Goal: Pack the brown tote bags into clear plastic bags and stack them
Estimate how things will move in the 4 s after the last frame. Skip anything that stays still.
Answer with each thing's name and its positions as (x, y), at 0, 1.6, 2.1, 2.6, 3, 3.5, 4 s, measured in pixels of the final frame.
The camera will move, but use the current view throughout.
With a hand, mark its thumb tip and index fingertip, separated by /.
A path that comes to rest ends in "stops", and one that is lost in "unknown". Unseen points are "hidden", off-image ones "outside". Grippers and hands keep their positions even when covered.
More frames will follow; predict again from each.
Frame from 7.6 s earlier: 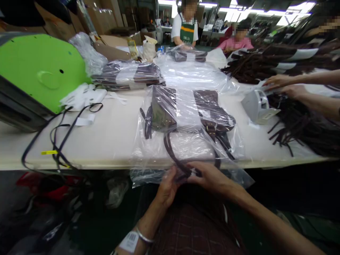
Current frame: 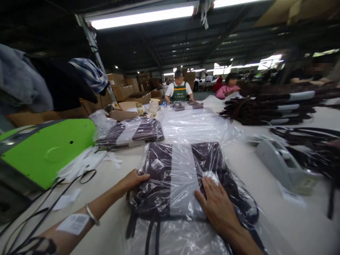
brown tote bag with white paper band: (183, 181) (201, 182) (188, 176) stops
clear plastic bag: (183, 200) (209, 207) (196, 206) (196, 213) (195, 212) (194, 230) (196, 235)
left hand: (151, 174)/(146, 176) (153, 197)/(153, 193) (146, 180)/(146, 182) (147, 204)/(144, 197) (132, 220)/(128, 216) outside outside

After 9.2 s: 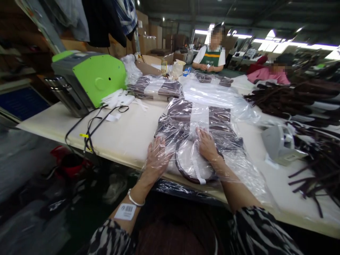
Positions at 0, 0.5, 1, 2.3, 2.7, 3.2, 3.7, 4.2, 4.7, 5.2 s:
clear plastic bag: (200, 144) (199, 150) (200, 147) (196, 151) (198, 152) (198, 150) (201, 147) (199, 146) (196, 147) (194, 143)
left hand: (171, 153)/(165, 138) (153, 180)/(144, 165) (116, 183)/(121, 177) (135, 176)/(137, 184) (122, 170)/(132, 168) (129, 154)/(136, 158) (170, 137)/(168, 137) (170, 132)/(165, 133) (190, 136)/(187, 134) (188, 136)/(184, 133)

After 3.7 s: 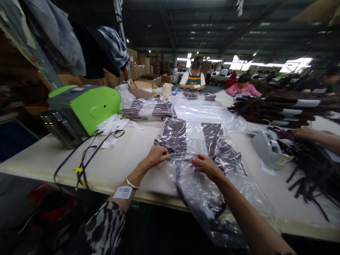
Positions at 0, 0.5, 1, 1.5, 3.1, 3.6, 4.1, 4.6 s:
clear plastic bag: (201, 163) (198, 161) (196, 163) (193, 159) (200, 160) (201, 159) (200, 158) (197, 158)
left hand: (170, 157)/(168, 157) (168, 151)/(164, 154) (188, 153)/(186, 151) (186, 153)/(183, 151) (187, 155)/(185, 154) (187, 155)/(186, 154) (185, 154)/(185, 154) (186, 154)/(184, 151)
right hand: (191, 158)/(192, 157) (193, 154)/(192, 156) (196, 155)/(195, 153) (303, 153)/(301, 157) (252, 156)/(255, 159) (191, 155)/(195, 157) (195, 155)/(201, 154) (215, 150)/(217, 147)

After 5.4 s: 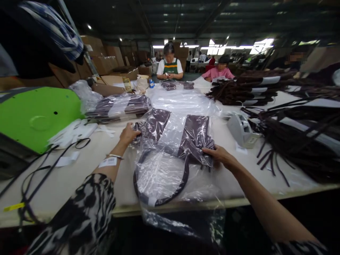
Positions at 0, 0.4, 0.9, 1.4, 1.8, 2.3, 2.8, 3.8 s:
clear plastic bag: (174, 154) (175, 158) (176, 165) (174, 167) (165, 159) (167, 148) stops
left hand: (140, 132)/(134, 125) (191, 192)/(197, 177) (174, 193)/(175, 192) (165, 194)/(164, 194) (143, 190)/(154, 192) (143, 183)/(146, 170) (160, 146)/(160, 148) (160, 148)/(160, 148)
right hand: (203, 150)/(204, 150) (223, 206)/(224, 206) (208, 231)/(210, 237) (210, 251)/(210, 214) (184, 185)/(183, 176) (164, 151)/(165, 153) stops

